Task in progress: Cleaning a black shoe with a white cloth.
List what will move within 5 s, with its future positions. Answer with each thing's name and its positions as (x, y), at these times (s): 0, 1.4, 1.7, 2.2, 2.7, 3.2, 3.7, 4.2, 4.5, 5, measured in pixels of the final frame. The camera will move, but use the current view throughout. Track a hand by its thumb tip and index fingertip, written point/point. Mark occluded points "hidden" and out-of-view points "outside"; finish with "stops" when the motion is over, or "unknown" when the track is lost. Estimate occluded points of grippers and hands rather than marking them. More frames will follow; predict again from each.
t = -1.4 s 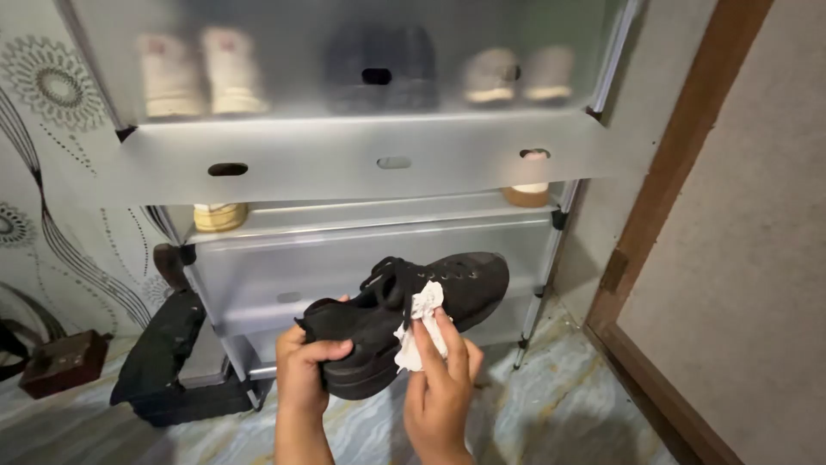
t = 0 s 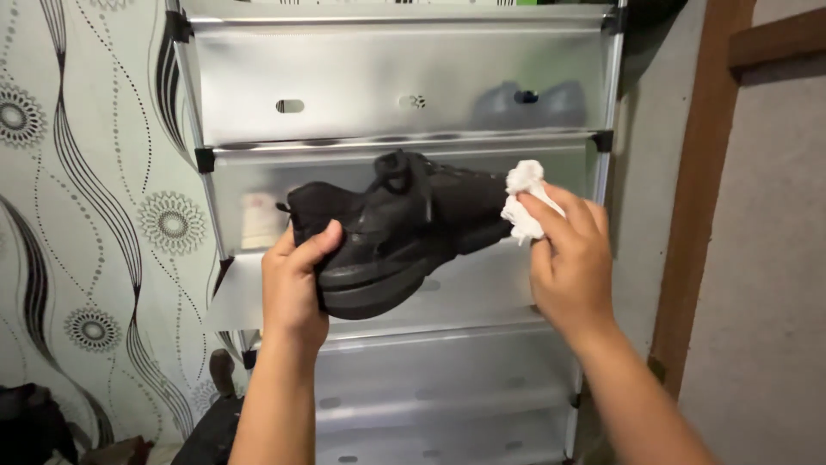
black lace-up shoe: (403, 226) (424, 238) (441, 249) (449, 251) (479, 238) (448, 245) (438, 243) (429, 228) (430, 246) (439, 261)
crumpled white cloth: (527, 203) (453, 239) (580, 201) (576, 197) (444, 252) (521, 222) (465, 239) (443, 240) (453, 245) (516, 226)
left hand: (331, 227)/(339, 213) (354, 248)/(370, 241) (364, 257)/(376, 245) (391, 269)/(394, 240) (419, 262)/(420, 252) (395, 254)/(394, 242) (394, 253)/(393, 240) (386, 249)/(385, 235) (384, 256)/(386, 244) (390, 270)/(391, 240)
right hand: (542, 237)/(514, 199) (469, 279)/(448, 243) (575, 234)/(581, 198) (569, 229)/(574, 197) (458, 291)/(437, 249) (530, 264)/(519, 223) (481, 287)/(460, 247) (444, 295)/(433, 252) (465, 290)/(446, 252) (511, 267)/(506, 233)

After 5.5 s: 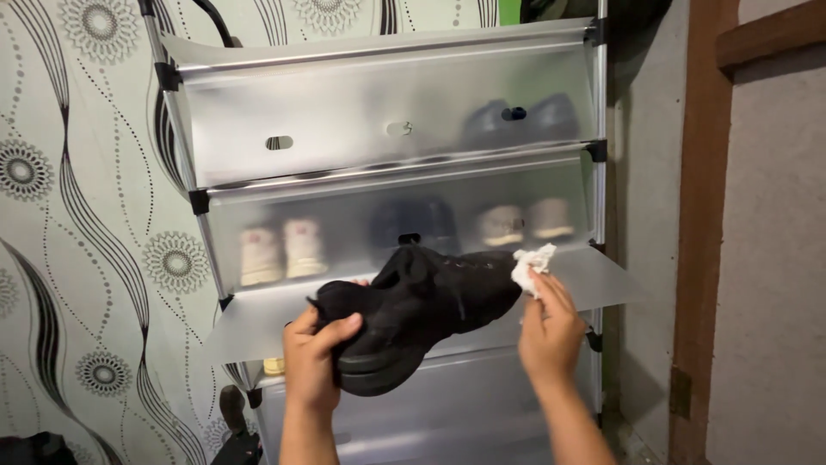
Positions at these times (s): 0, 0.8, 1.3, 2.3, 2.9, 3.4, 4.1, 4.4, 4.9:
black lace-up shoe: (416, 307) (417, 300) (420, 310) (400, 308) (408, 288) (415, 328) (432, 320) (443, 314) (453, 309)
crumpled white cloth: (532, 269) (507, 268) (451, 287) (504, 273) (421, 303) (528, 281) (571, 293) (576, 284) (574, 276)
left hand: (355, 319)/(355, 289) (366, 313)/(366, 286) (383, 319)/(379, 292) (342, 319)/(340, 292) (357, 297)/(360, 286) (340, 324)/(348, 315) (357, 342)/(347, 296) (334, 319)/(350, 299) (370, 341)/(367, 289)
right hand: (533, 296)/(528, 268) (515, 306)/(503, 270) (465, 327)/(445, 292) (515, 302)/(502, 276) (442, 350)/(418, 315) (541, 304)/(534, 279) (551, 288)/(548, 277) (558, 286)/(561, 272) (561, 294)/(579, 260)

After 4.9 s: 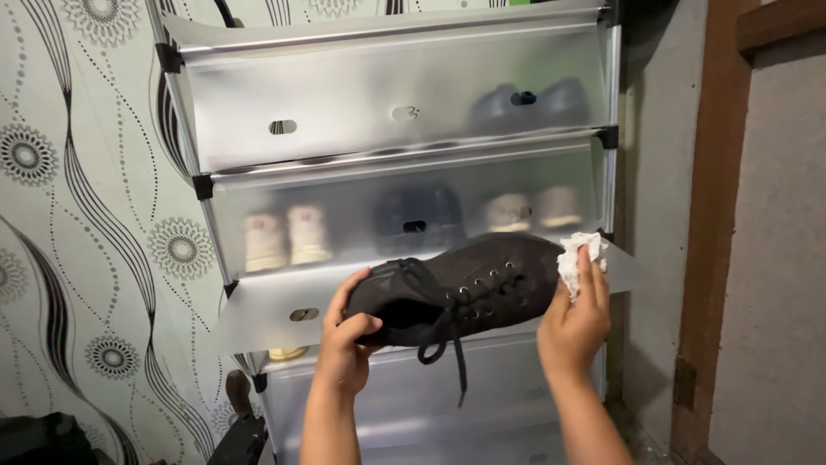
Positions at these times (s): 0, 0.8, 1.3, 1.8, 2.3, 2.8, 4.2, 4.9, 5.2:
black lace-up shoe: (454, 293) (439, 285) (434, 280) (437, 288) (436, 294) (441, 299) (437, 298) (433, 300) (444, 305)
crumpled white cloth: (580, 261) (510, 264) (468, 276) (493, 282) (494, 279) (459, 288) (492, 284) (499, 282) (452, 292)
left hand: (370, 324)/(368, 272) (403, 327)/(379, 263) (422, 328)/(394, 264) (410, 335)/(391, 271) (392, 340)/(374, 273) (400, 342)/(384, 275) (387, 338)/(368, 276) (391, 337)/(371, 274) (412, 337)/(392, 276)
right hand: (565, 279)/(585, 244) (520, 281)/(520, 252) (479, 308)/(472, 276) (509, 311)/(494, 285) (516, 307)/(497, 281) (482, 317)/(461, 290) (504, 308)/(491, 284) (517, 307)/(497, 283) (473, 322)/(447, 298)

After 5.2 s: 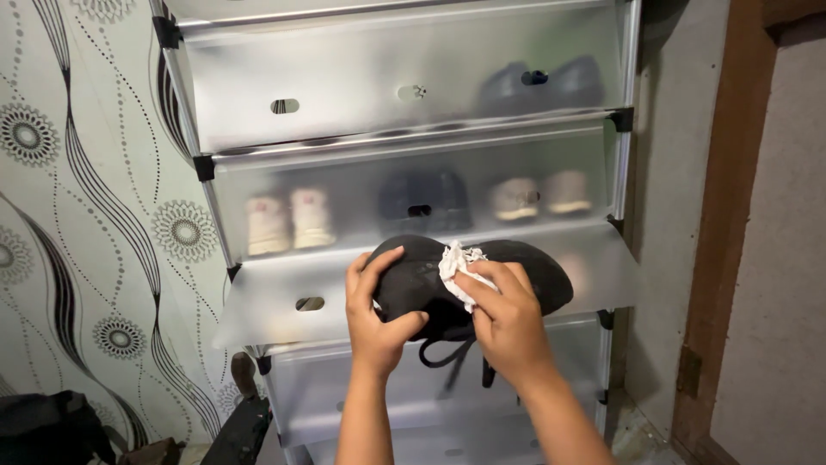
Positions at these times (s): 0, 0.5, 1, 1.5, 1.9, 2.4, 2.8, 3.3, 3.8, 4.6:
black lace-up shoe: (452, 284) (448, 275) (451, 286) (461, 292) (470, 291) (460, 291) (465, 290) (472, 295) (482, 307) (472, 314)
crumpled white cloth: (461, 271) (480, 269) (471, 271) (481, 266) (526, 276) (489, 265) (541, 274) (498, 257) (497, 253) (498, 262)
left hand: (419, 316)/(399, 253) (434, 307)/(405, 247) (466, 313)/(423, 237) (482, 323)/(447, 243) (473, 328)/(441, 249) (458, 327)/(438, 254) (443, 330)/(425, 253) (477, 335)/(456, 258) (492, 344)/(477, 270) (477, 350)/(463, 276)
right hand: (481, 301)/(455, 277) (497, 297)/(479, 269) (498, 295)/(476, 270) (505, 289)/(485, 262) (541, 287)/(529, 273) (510, 286)/(490, 263) (561, 279)/(548, 267) (505, 284)/(487, 255) (513, 276)/(497, 253) (512, 286)/(496, 263)

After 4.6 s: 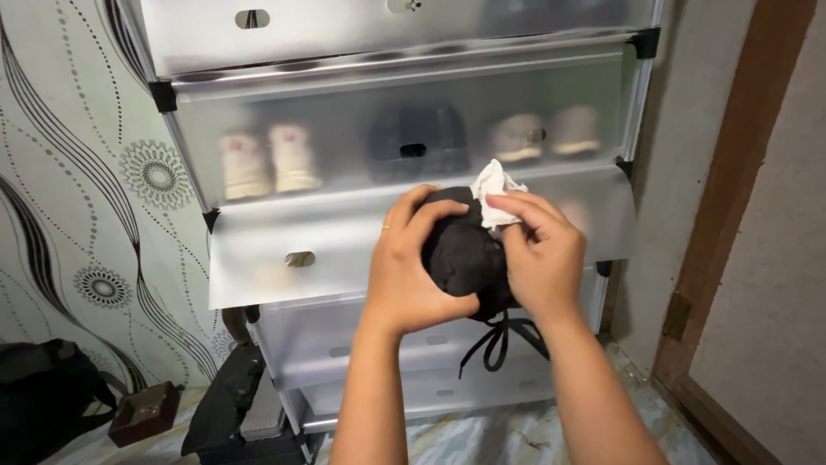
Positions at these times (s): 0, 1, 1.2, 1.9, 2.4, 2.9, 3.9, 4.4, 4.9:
black lace-up shoe: (467, 253) (411, 230) (416, 220) (434, 228) (437, 215) (454, 195) (471, 186) (476, 196) (466, 193)
crumpled white cloth: (497, 196) (529, 207) (539, 195) (460, 212) (559, 197) (477, 219) (495, 213) (521, 205) (558, 199)
left hand: (472, 291)/(458, 212) (343, 242)/(311, 190) (343, 231)/(312, 193) (376, 235)/(345, 194) (356, 224)/(327, 198) (357, 219)/(344, 220) (376, 212)/(371, 216) (388, 215)/(375, 221) (368, 224)/(365, 222)
right hand: (511, 222)/(494, 197) (539, 218)/(531, 204) (534, 212)/(536, 187) (465, 236)/(455, 209) (553, 218)/(555, 196) (468, 243)/(463, 215) (472, 250)/(484, 215) (515, 230)/(522, 202) (546, 217)/(555, 200)

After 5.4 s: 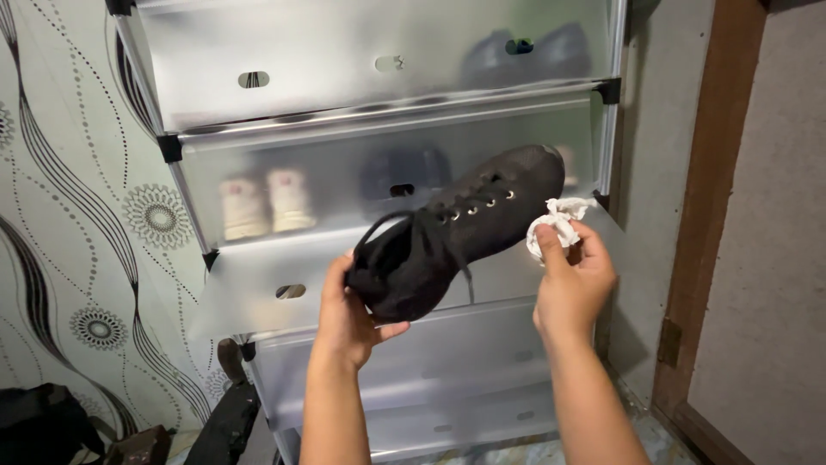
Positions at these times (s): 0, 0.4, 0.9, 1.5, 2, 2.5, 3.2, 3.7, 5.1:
black lace-up shoe: (452, 232) (460, 228) (454, 229) (453, 232) (454, 228) (450, 236) (437, 240) (443, 249) (456, 243)
crumpled white cloth: (556, 225) (511, 234) (509, 232) (535, 235) (486, 242) (532, 232) (550, 218) (465, 239) (484, 244)
left hand: (348, 253)/(384, 257) (455, 284)/(413, 253) (429, 273)/(398, 247) (419, 278)/(393, 242) (419, 274)/(395, 246) (410, 282)/(386, 247) (391, 287)/(370, 246) (407, 284)/(386, 251) (444, 271)/(410, 246)
right hand: (544, 228)/(558, 218) (501, 248)/(513, 231) (504, 258)/(507, 232) (525, 248)/(535, 230) (482, 273)/(472, 244) (529, 251)/(531, 224) (556, 242)/(543, 214) (474, 266)/(456, 227) (487, 265)/(476, 235)

